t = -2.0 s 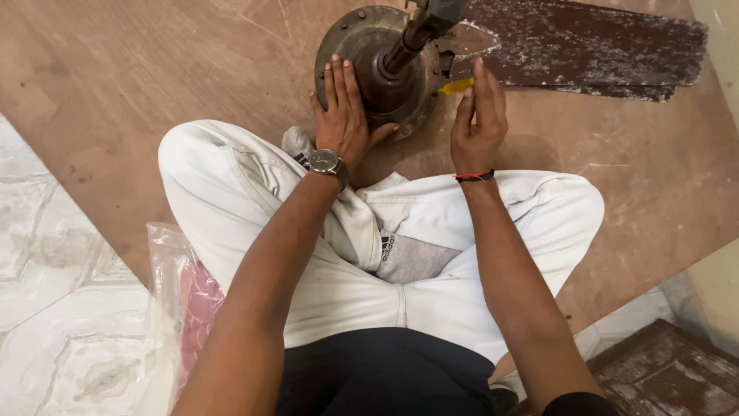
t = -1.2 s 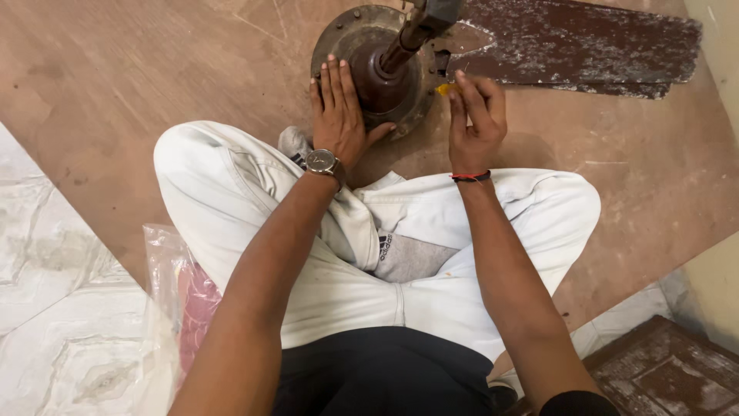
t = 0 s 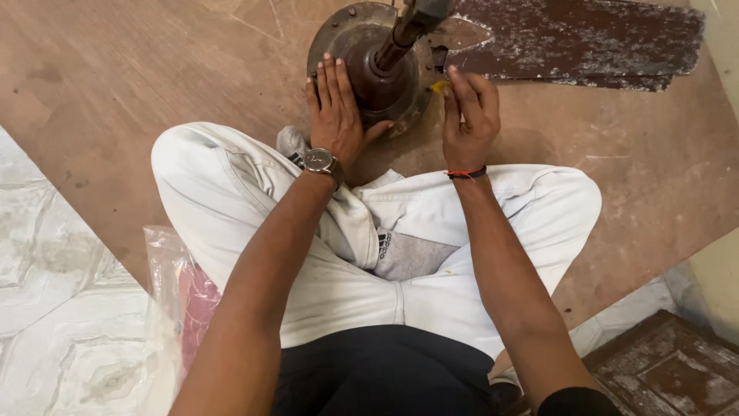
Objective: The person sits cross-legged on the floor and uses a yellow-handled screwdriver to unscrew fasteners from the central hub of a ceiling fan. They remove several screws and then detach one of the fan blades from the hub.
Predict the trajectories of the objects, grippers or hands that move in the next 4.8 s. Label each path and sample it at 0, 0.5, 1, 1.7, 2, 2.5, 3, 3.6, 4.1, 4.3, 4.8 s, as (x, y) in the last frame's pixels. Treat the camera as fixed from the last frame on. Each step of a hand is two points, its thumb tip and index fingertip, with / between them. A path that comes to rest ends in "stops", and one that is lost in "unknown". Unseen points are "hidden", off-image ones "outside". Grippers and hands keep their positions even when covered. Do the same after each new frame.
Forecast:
right hand: (448, 89)/(452, 65) (458, 89)/(462, 55) (464, 87)/(465, 56) (454, 88)/(458, 61) (452, 91)/(461, 65) (453, 90)/(458, 61) (454, 92)/(459, 65) (459, 97)/(464, 68) (460, 90)/(465, 64) (455, 92)/(467, 69) (452, 94)/(456, 74)

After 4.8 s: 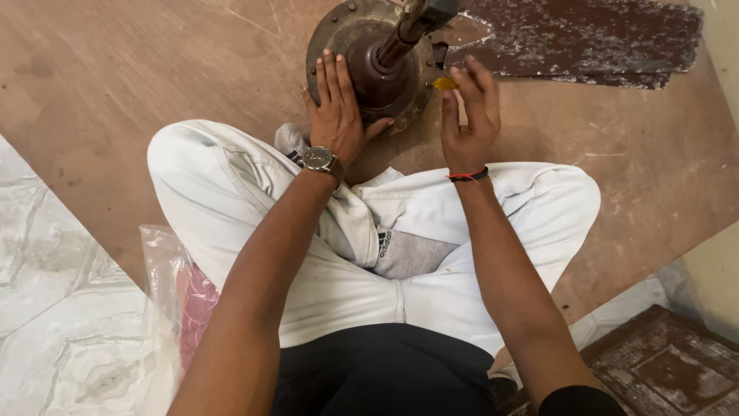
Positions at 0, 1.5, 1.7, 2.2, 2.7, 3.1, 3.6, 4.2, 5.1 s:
yellow-handled screwdriver: (445, 83) (446, 82) (450, 82) (452, 81) (455, 97) (447, 98) (448, 98) (451, 98) (448, 134)
right hand: (452, 91)/(456, 71) (460, 91)/(460, 61) (462, 91)/(464, 62) (466, 89)/(473, 59) (431, 90)/(446, 81) (435, 89)/(437, 74) (433, 87)/(438, 79) (439, 88)/(441, 80) (439, 94)/(437, 87)

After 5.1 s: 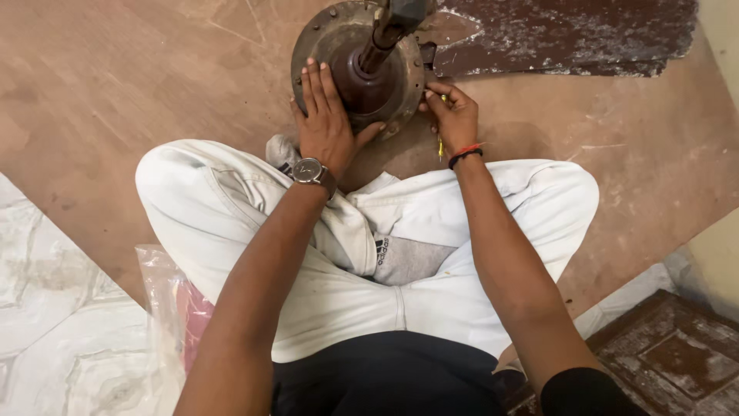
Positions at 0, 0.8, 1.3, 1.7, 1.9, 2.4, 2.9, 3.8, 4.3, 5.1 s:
yellow-handled screwdriver: (441, 134) (459, 128) (466, 130) (452, 115) (436, 118) (464, 115) (461, 82) (438, 62) (434, 64) hidden
small metal screw: (425, 91) (457, 71) (466, 73) (439, 107) (428, 116) (426, 123) stops
right hand: (429, 94)/(427, 87) (459, 83)/(457, 70) (469, 78)/(460, 65) (438, 110)/(438, 100) (431, 122)/(429, 109) (454, 106)/(452, 94) (476, 66)/(484, 46) (444, 49)/(450, 33) (439, 59)/(439, 36) (432, 62)/(448, 55)

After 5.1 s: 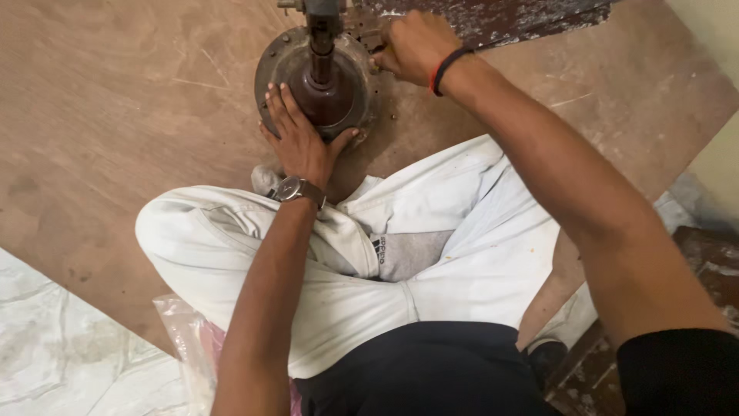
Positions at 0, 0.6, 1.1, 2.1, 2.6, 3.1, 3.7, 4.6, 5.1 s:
right hand: (380, 58)/(394, 48) (390, 66)/(382, 64) (374, 50)/(374, 16) (391, 44)/(388, 8) (391, 48)/(389, 22) (389, 47)/(391, 17) (394, 36)/(383, 19) (406, 34)/(396, 21) (407, 30)/(398, 25)

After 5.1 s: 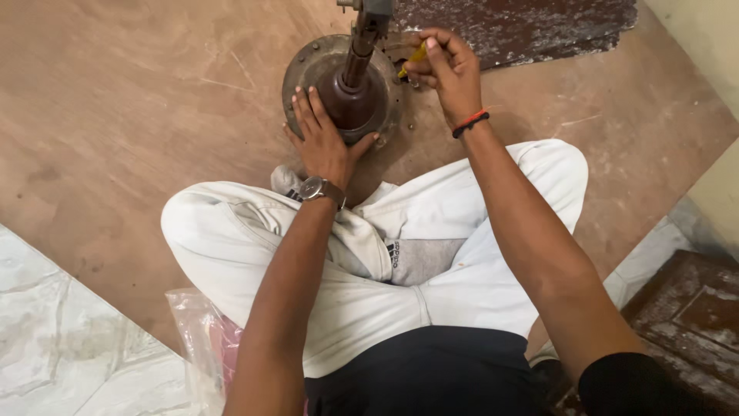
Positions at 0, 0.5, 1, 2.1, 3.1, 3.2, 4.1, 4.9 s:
yellow-handled screwdriver: (417, 57) (419, 57) (420, 54) (413, 63) (411, 67) (413, 61) (416, 60) (405, 82)
right hand: (433, 44)/(424, 38) (435, 44)/(425, 33) (438, 40)/(425, 36) (424, 43)/(424, 43) (422, 43)/(424, 40) (426, 44)/(418, 40) (432, 40)/(426, 24) (403, 89)/(399, 74)

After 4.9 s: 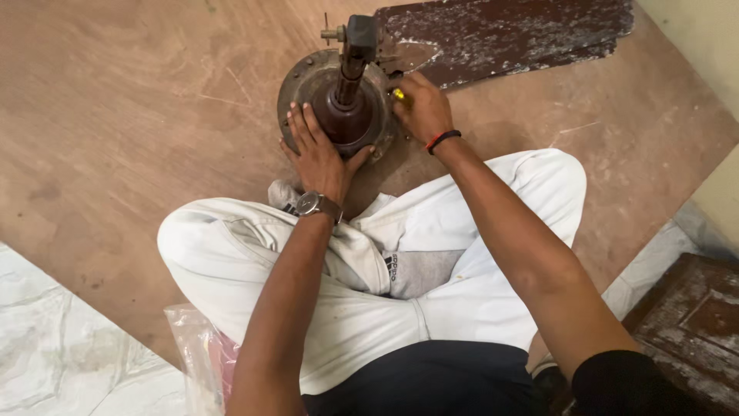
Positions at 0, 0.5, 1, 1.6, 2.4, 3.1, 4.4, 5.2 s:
yellow-handled screwdriver: (398, 94) (401, 96) (401, 96) (404, 97) (435, 125) (461, 112) (464, 118) (463, 118)
small metal screw: (389, 90) hidden hidden hidden hidden (420, 134) stops
left hand: (372, 151)/(303, 104) (372, 150)/(302, 104) (372, 150)/(302, 106) (372, 149)/(302, 105) (372, 149)/(301, 104) (357, 58)/(343, 78) (364, 70)/(350, 61) (375, 78)/(367, 64)
right hand: (397, 100)/(392, 85) (395, 98)/(392, 84) (395, 103)/(389, 85) (398, 102)/(392, 87) (425, 131)/(426, 121) (448, 89)/(443, 96) (463, 94)/(459, 99) (460, 95)/(456, 98)

